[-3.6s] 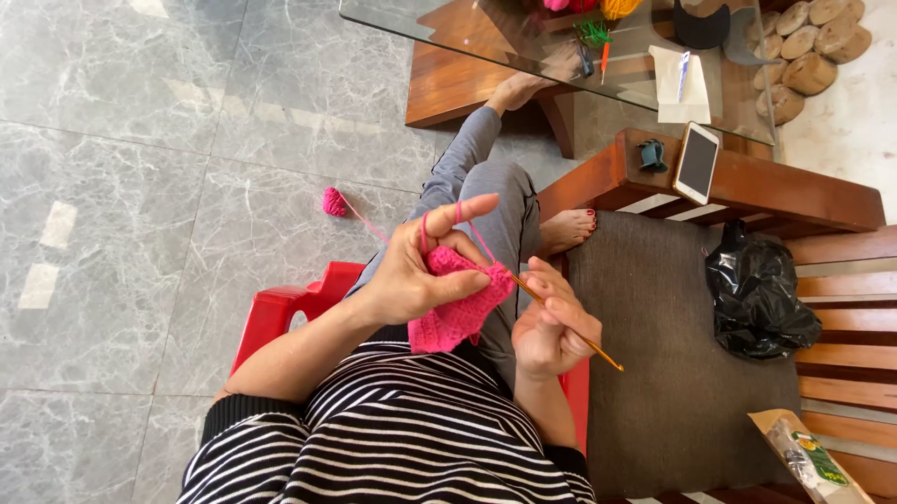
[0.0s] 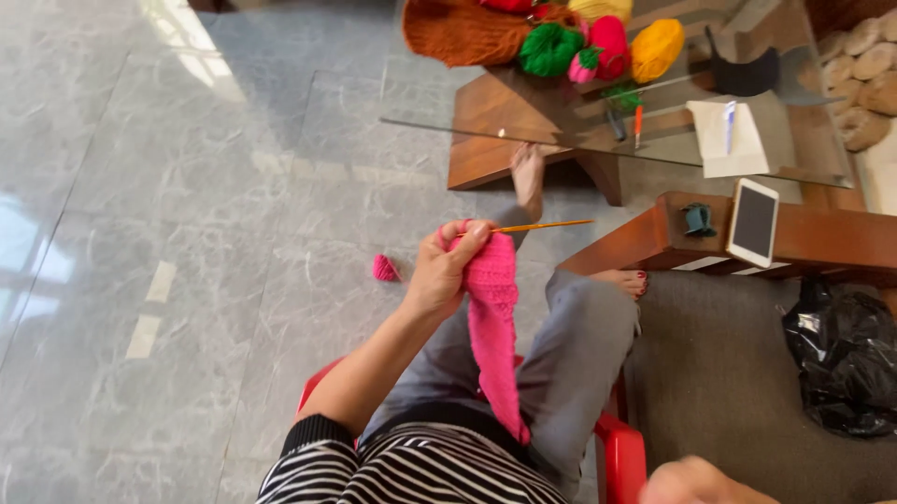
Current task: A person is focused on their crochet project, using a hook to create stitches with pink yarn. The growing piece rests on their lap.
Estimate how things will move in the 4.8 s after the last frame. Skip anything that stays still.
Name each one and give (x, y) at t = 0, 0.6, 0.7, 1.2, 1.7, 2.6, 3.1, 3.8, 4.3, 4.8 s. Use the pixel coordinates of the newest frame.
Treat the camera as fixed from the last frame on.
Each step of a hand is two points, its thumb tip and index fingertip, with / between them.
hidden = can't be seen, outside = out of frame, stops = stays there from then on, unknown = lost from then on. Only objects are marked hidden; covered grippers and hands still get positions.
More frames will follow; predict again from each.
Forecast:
gold crochet hook: (526, 227) (574, 192) (552, 189) (619, 255) (618, 214) (605, 239) (610, 233) (615, 243) (611, 246) (608, 241)
pink crochet piece: (493, 315) (519, 286) (512, 325) (576, 311) (574, 264) (538, 261) (526, 240) (534, 236) (533, 235) (543, 255)
left hand: (482, 226)/(485, 227) (509, 205)/(511, 197) (492, 207)/(493, 195) (563, 256)/(564, 246) (573, 236)/(561, 182) (547, 258)/(530, 190) (539, 250)/(533, 186) (548, 242)/(533, 187) (543, 242)/(508, 174) (547, 258)/(521, 182)

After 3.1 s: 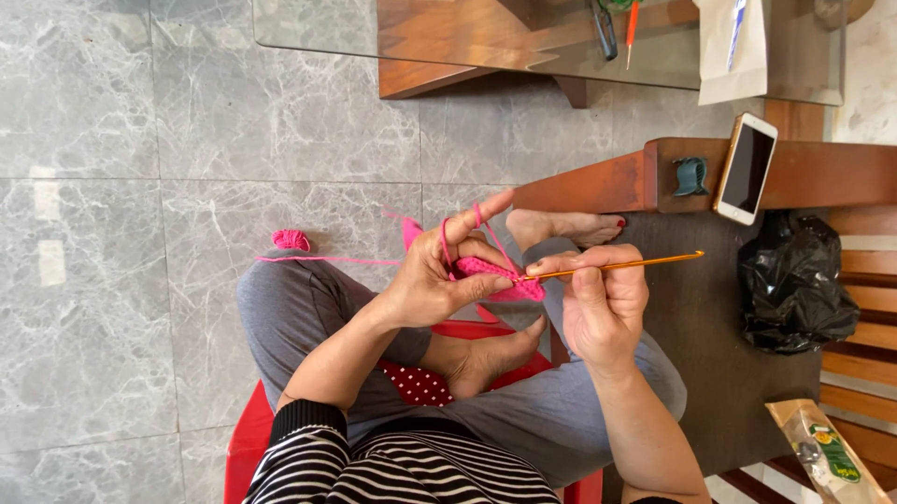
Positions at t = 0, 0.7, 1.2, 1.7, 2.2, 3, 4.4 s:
gold crochet hook: (610, 266) (617, 287) (611, 292) (605, 274) (575, 311) (619, 287) (604, 276)
pink crochet piece: (498, 280) (508, 271) (506, 271) (520, 296) (514, 287) (511, 294) (512, 309)
left hand: (514, 292)/(507, 195) (526, 276)/(506, 194) (520, 277)/(468, 170) (525, 300)/(487, 176) (527, 303)/(476, 182) (516, 296)/(490, 179) (518, 297)/(516, 220)
right hand: (587, 269)/(582, 264) (578, 274)/(575, 270) (569, 275)/(567, 271) (584, 279)/(579, 273) (554, 295)/(544, 291) (587, 283)/(583, 281) (581, 280)/(573, 280)

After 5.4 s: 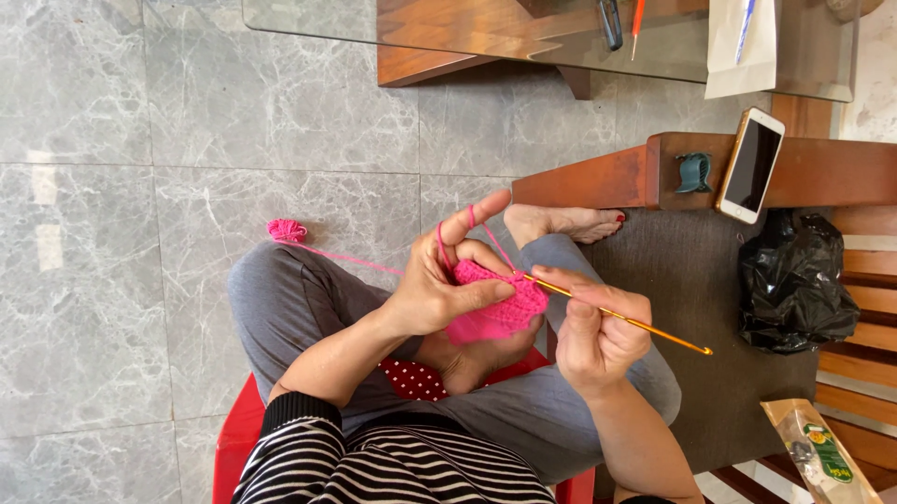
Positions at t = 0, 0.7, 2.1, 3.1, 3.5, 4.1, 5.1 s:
gold crochet hook: (617, 315) (581, 300) (588, 278) (613, 295) (626, 283) (605, 308) (616, 339)
pink crochet piece: (498, 307) (504, 291) (491, 289) (524, 297) (496, 287) (494, 288) (501, 312)
left hand: (511, 301)/(501, 199) (522, 310)/(515, 218) (513, 289)/(519, 236) (521, 308)/(522, 214) (516, 302)/(522, 222) (519, 295)/(526, 234) (506, 312)/(516, 217)
right hand: (579, 303)/(577, 298) (548, 294)/(548, 287) (566, 282)/(559, 278) (595, 295)/(585, 292) (601, 284)/(588, 279) (559, 294)/(552, 291) (581, 323)/(571, 321)

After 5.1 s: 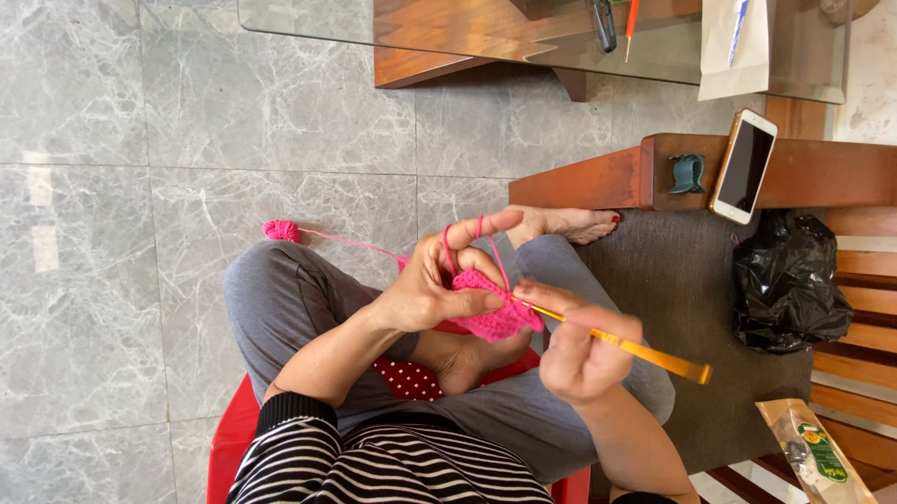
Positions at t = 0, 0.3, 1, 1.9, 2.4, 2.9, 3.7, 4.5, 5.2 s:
gold crochet hook: (610, 337) (594, 295) (548, 333) (608, 323) (592, 293) (532, 335) (607, 320) (604, 337) (603, 291)
pink crochet piece: (496, 311) (507, 306) (490, 310) (498, 305) (504, 324) (475, 294) (478, 335) (500, 317) (472, 332)
left hand: (501, 311)/(511, 216) (511, 311)/(515, 228) (507, 320)/(489, 201) (513, 311)/(504, 205) (510, 314)/(516, 230) (519, 316)/(509, 223) (495, 315)/(524, 245) (513, 304)/(513, 224) (497, 321)/(518, 283)
right hand: (575, 322)/(566, 320) (568, 293)/(559, 290) (514, 323)/(518, 319) (571, 313)/(566, 308) (563, 294)/(554, 291) (514, 316)/(507, 316) (570, 314)/(563, 309) (565, 316)/(557, 314) (579, 298)/(568, 292)

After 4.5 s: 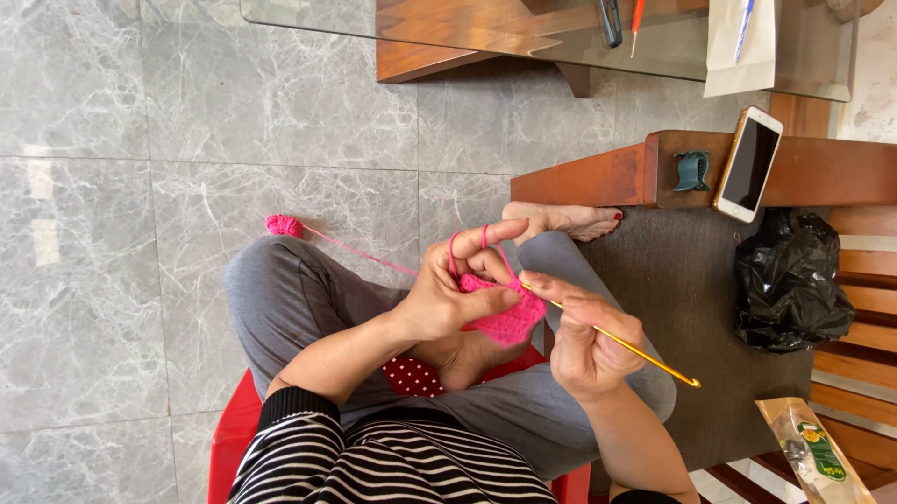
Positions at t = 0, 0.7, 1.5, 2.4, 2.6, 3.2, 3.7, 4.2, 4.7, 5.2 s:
gold crochet hook: (610, 335) (608, 289) (597, 279) (626, 277) (539, 331) (561, 409) (545, 412) (570, 424) (621, 287) (589, 227)
pink crochet piece: (505, 314) (476, 328) (522, 308) (538, 295) (488, 297) (458, 395) (465, 387) (458, 396) (510, 320) (505, 274)
left hand: (518, 301)/(518, 220) (501, 318)/(523, 279) (517, 300)/(515, 218) (510, 313)/(474, 178) (512, 324)/(450, 169) (508, 357)/(437, 230) (493, 368)/(434, 258) (486, 384)/(481, 267) (518, 333)/(527, 219) (505, 279)/(515, 190)
right hand: (571, 313)/(562, 311) (585, 296)/(574, 290) (564, 278)/(559, 275) (577, 265)/(570, 264) (515, 301)/(516, 296) (511, 376)/(520, 366) (516, 388)/(510, 373) (535, 401)/(520, 404) (603, 291)/(586, 283) (580, 229)/(567, 223)

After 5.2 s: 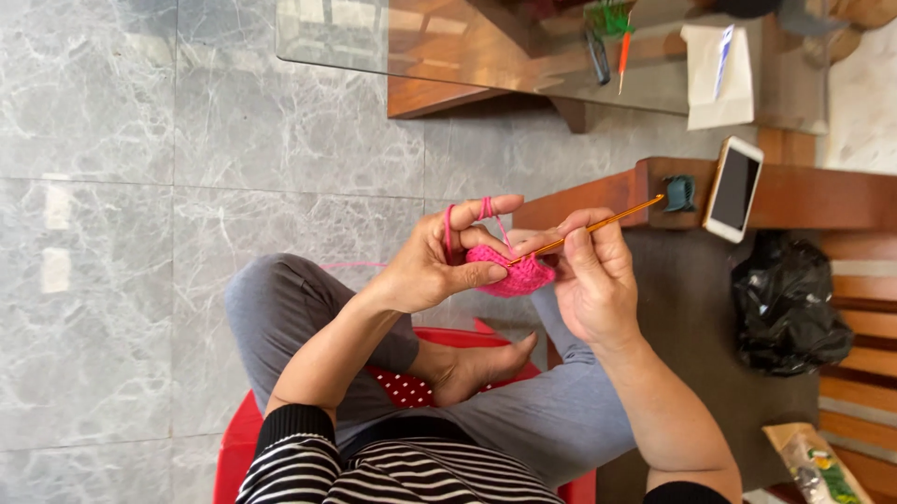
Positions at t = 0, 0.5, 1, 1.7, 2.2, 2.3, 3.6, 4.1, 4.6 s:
gold crochet hook: (586, 230) (595, 238) (594, 239) (533, 286) (584, 317) (591, 312) (545, 296) (602, 301) (585, 280)
pink crochet piece: (510, 274) (508, 271) (506, 271) (495, 265) (497, 291) (497, 288) (488, 313) (492, 282) (494, 305)
left hand: (510, 279)/(518, 198) (508, 280)/(518, 203) (506, 275)/(517, 209) (514, 267)/(506, 199) (506, 274)/(509, 205) (505, 273)/(510, 206) (513, 281)/(494, 191) (499, 268)/(494, 183) (515, 292)/(516, 210)
right hand: (578, 231)/(566, 227) (571, 240)/(565, 240) (564, 244)/(558, 244) (521, 269)/(510, 265) (552, 300)/(548, 296) (561, 295)/(558, 290) (525, 283)/(519, 283) (570, 288)/(569, 282) (563, 279)/(559, 275)

